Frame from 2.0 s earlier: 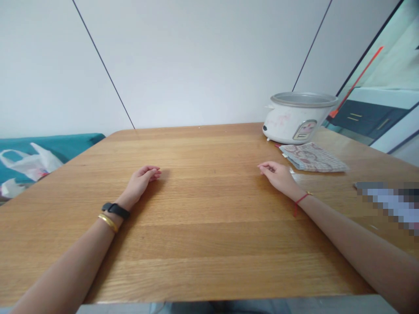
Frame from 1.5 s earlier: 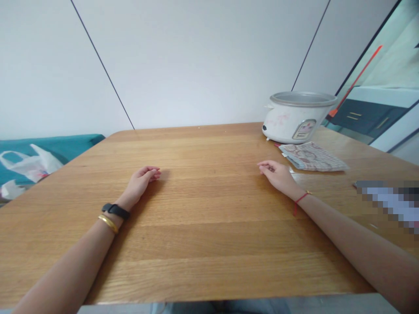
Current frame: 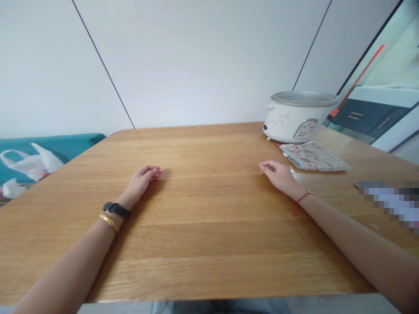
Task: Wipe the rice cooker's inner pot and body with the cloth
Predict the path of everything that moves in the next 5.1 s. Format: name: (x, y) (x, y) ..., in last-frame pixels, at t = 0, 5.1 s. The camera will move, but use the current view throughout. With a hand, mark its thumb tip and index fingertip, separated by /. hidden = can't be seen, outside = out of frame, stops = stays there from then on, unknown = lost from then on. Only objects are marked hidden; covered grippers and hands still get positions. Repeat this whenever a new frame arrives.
patterned beige cloth: (314, 157) (128, 161)
left hand: (160, 169)/(159, 169) (164, 161)/(161, 155)
right hand: (261, 166)/(258, 168) (242, 168)/(242, 162)

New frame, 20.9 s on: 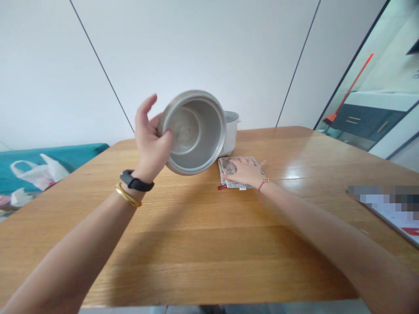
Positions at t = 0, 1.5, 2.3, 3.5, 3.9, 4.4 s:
metal inner pot: (192, 132) (193, 164) (185, 162) (216, 157) (199, 163) (200, 150)
patterned beige cloth: (238, 172) (243, 169) (183, 192) (168, 144) (196, 123) (239, 141)
left hand: (177, 129)/(151, 97) (174, 170)/(171, 161) (163, 171)/(159, 159) (167, 162)/(175, 157) (163, 159)/(172, 156) unknown
right hand: (221, 175)/(229, 165) (244, 178)/(237, 162) (179, 191)/(177, 191) (152, 164)/(160, 136) (200, 137)/(196, 112) (234, 136)/(240, 114)

